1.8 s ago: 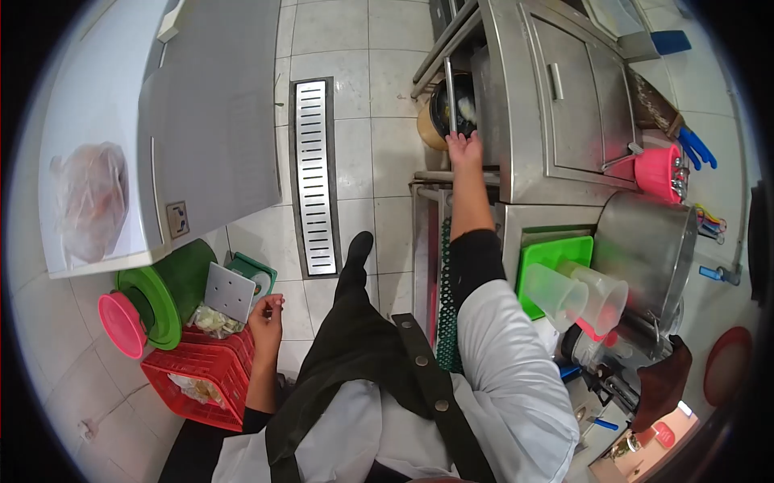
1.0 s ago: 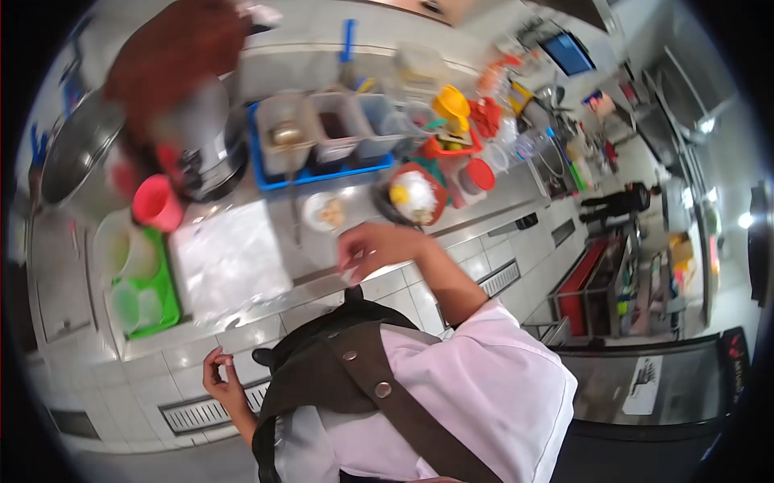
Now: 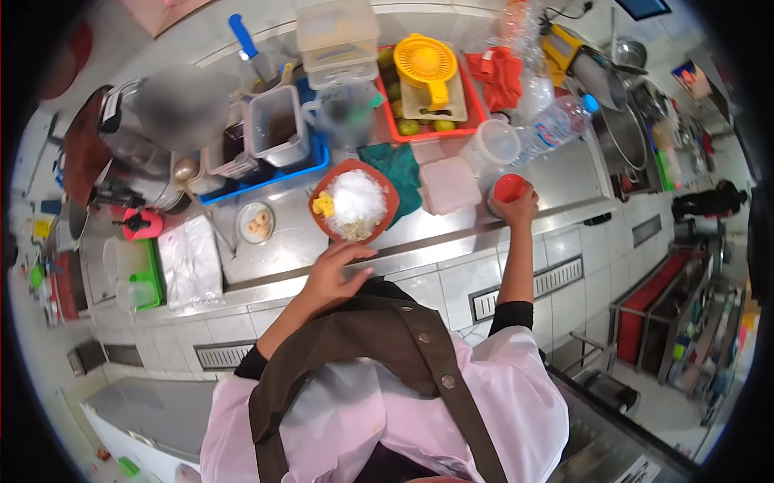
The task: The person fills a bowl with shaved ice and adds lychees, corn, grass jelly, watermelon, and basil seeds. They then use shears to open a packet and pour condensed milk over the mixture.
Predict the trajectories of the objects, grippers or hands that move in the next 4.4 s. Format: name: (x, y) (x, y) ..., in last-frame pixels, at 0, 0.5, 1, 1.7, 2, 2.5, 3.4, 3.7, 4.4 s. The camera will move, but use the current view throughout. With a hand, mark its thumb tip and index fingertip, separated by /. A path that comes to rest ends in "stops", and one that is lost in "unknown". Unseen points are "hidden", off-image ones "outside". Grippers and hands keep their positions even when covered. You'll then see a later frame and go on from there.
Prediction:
translucent square lid: (449, 185) (451, 196) (462, 186) (282, 211) (269, 221) (352, 178) (372, 171) (343, 192) (267, 230)
green plastic spoon: (366, 106) (366, 106) (366, 106) (366, 106) (345, 109) (347, 121) (369, 102) (385, 98) (389, 105)
left hand: (369, 270)/(371, 251) (449, 222)/(453, 166) (450, 217)/(457, 162) (237, 214)/(287, 174) (228, 221)/(272, 181) (342, 199)/(331, 139) (365, 193)/(335, 137) (330, 213)/(324, 153) (251, 255)/(257, 193)
right hand: (496, 200)/(530, 182) (454, 190)/(480, 186) (459, 191)/(476, 194) (367, 98)/(370, 86) (336, 109)/(335, 105) (335, 115)/(337, 116) (367, 80)/(366, 87) (392, 72)/(388, 80) (403, 73)/(396, 83)

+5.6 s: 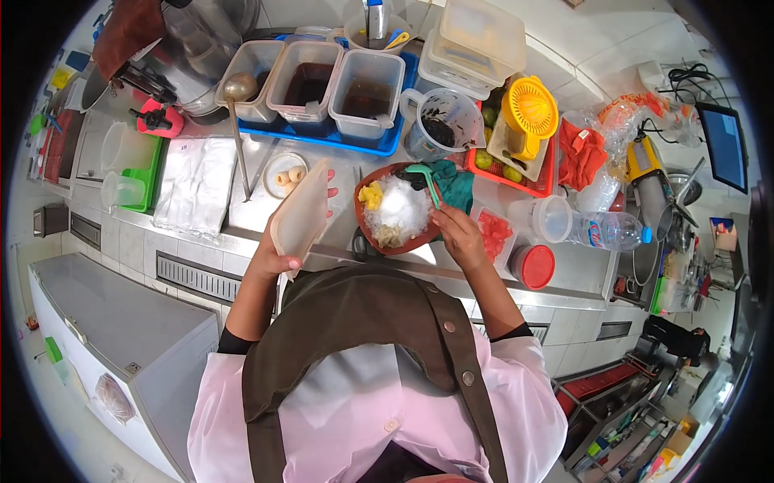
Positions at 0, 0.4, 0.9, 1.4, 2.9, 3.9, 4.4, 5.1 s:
translucent square lid: (301, 217) (300, 217) (294, 217) (292, 217) (293, 215) (303, 212) (294, 217) (281, 225)
green plastic spoon: (429, 182) (436, 181) (433, 183) (479, 175) (434, 183) (428, 179) (429, 181) (447, 149)
right hand: (440, 225)/(435, 212) (444, 226)/(440, 214) (436, 226)/(433, 215) (503, 194)/(499, 190) (441, 223)/(439, 212) (433, 222)/(430, 210) (434, 224)/(432, 213) (474, 168)/(480, 153)

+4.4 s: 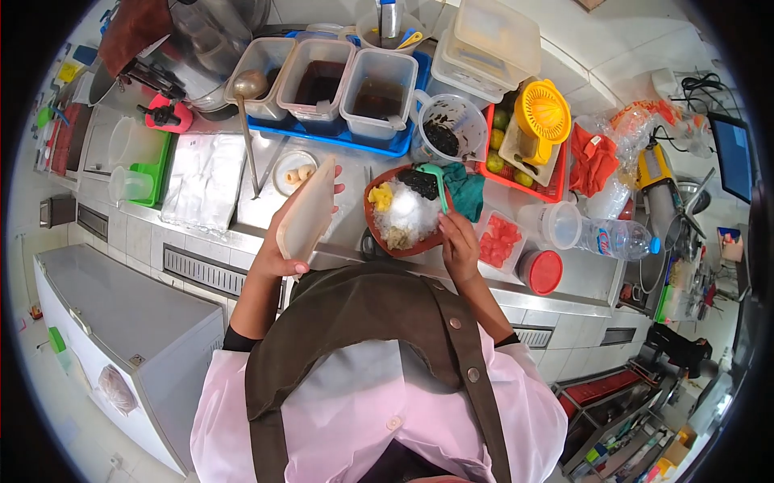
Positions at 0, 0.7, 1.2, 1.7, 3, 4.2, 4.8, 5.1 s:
translucent square lid: (303, 219) (290, 227) (288, 231) (319, 233) (333, 215) stops
green plastic spoon: (440, 185) (460, 154) (454, 102) stops
yellow plastic spoon: (410, 40) (410, 40) (410, 40) (410, 40) (384, 12) (538, 265) (517, 269) (527, 269)
right hand: (444, 228)/(442, 217) (487, 174)/(493, 160) (465, 176)/(472, 153) (507, 259)/(511, 249) (408, 2)/(415, 2) (542, 279)/(548, 272) (541, 272)/(538, 277) (550, 277)/(548, 282)

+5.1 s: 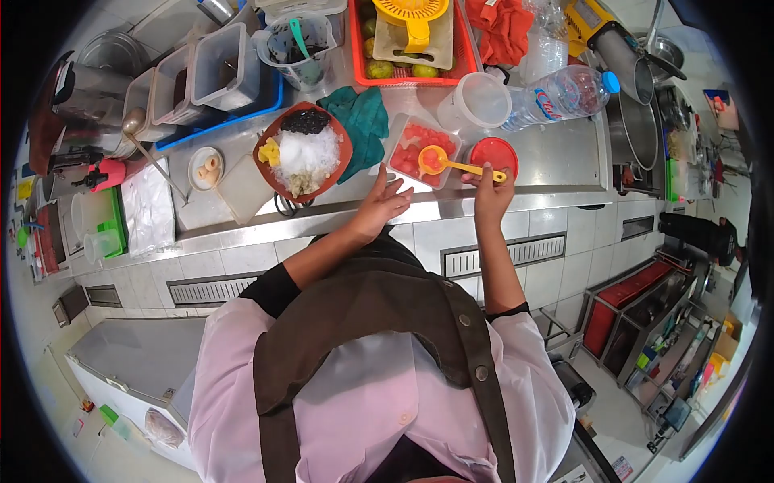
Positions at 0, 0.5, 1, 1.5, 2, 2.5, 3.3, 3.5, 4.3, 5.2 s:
yellow plastic spoon: (457, 165) (435, 166) (430, 156) (343, 155) (358, 159) (426, 167) (423, 167) (431, 161) (346, 154) (258, 55)
left hand: (404, 197)/(382, 166) (401, 202)/(389, 164) (392, 223)/(399, 191) (319, 220)/(327, 189) (296, 214)/(299, 185) (400, 213)/(387, 169) (402, 207)/(389, 161) (400, 209)/(391, 166) (321, 204)/(318, 180) (319, 222)/(319, 197)
right hand: (488, 164)/(488, 172) (456, 168)/(457, 174) (462, 150)/(466, 160) (353, 191)/(367, 189) (374, 181)/(380, 176) (435, 179)/(439, 175) (444, 175)/(446, 182) (461, 158)/(465, 168) (360, 185)/(358, 178) (286, 77)/(292, 73)

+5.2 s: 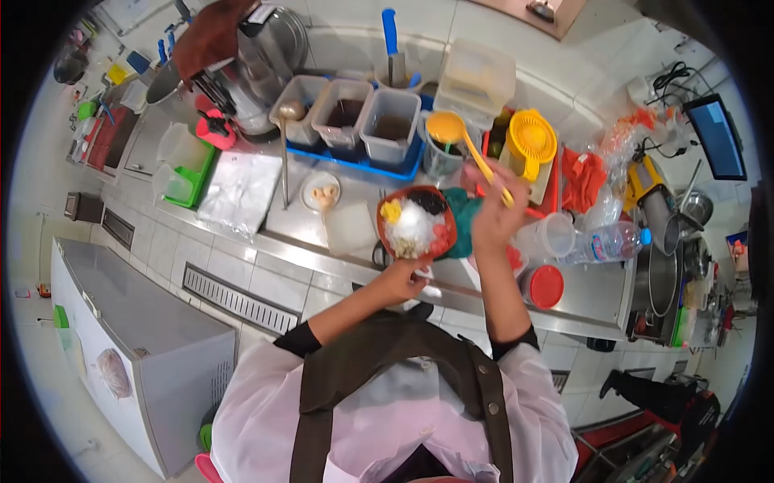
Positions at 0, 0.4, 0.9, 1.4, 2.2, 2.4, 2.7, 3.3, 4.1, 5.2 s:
red round lid: (545, 286) (545, 286) (545, 286) (545, 286) (545, 286) (545, 286) (545, 286) (545, 286) (522, 286) (330, 223)
round tub of basil seeds: (528, 284) (528, 284) (528, 284) (528, 284) hidden hidden hidden hidden (506, 289) (325, 231)
translucent square lid: (350, 227) (350, 227) (347, 230) (509, 270) (506, 255) stops
clear square watermelon container: (513, 258) (513, 258) (513, 258) (513, 258) (498, 258) (498, 257) (498, 256) (503, 260) (493, 258) (493, 258)
yellow plastic spoon: (472, 147) (434, 111) (404, 86) stops
left hand: (424, 281)/(430, 262) (328, 251)/(325, 241) (327, 241)/(322, 249) (507, 313)/(504, 302) (502, 235)/(494, 231) (503, 230)/(495, 228) (505, 226)/(498, 223) (502, 230)/(494, 230) (476, 266)/(484, 275) (320, 198)/(341, 213)
right hand: (495, 177)/(494, 176) (396, 81)/(404, 77) (546, 236)/(550, 223) (518, 285)/(517, 275) (527, 253)/(534, 257) (529, 251)/(535, 255) (531, 250)/(536, 255) (528, 263)/(536, 261) (501, 307)/(536, 255) (295, 208)/(313, 182)

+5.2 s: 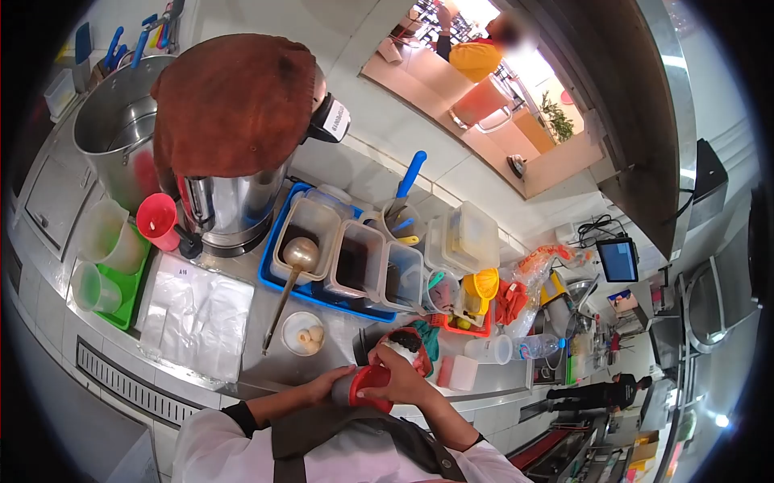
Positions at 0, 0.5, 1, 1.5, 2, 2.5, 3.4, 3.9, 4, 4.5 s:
red round lid: (369, 389) (366, 380) (362, 380) (363, 383) (361, 386) (375, 387) (357, 340) stops
round tub of basil seeds: (347, 389) (344, 384) (333, 386) (338, 386) (338, 389) (350, 379) (321, 357) (319, 368) (325, 373) (365, 392)
yellow plastic spoon: (408, 240) (408, 240) (408, 240) (408, 240) (408, 240) (408, 240) (405, 227) (426, 227) (422, 246) (415, 394)
left hand: (353, 366)/(368, 374) (351, 366)/(363, 379) (340, 365)/(352, 378) (344, 365)/(357, 380) (342, 372)/(356, 386) (330, 350)/(353, 360) (296, 329)/(325, 331) (278, 348)/(316, 336) (283, 356)/(321, 338) (319, 378)/(361, 364)
right hand: (362, 393)/(374, 365) (363, 389)/(375, 362) (363, 393)/(373, 364) (363, 390)/(372, 362) (360, 392)/(373, 368) (383, 391)/(387, 377) (408, 226)/(415, 227) (439, 247)/(441, 243) (440, 263)/(440, 258) (453, 418)/(465, 412)

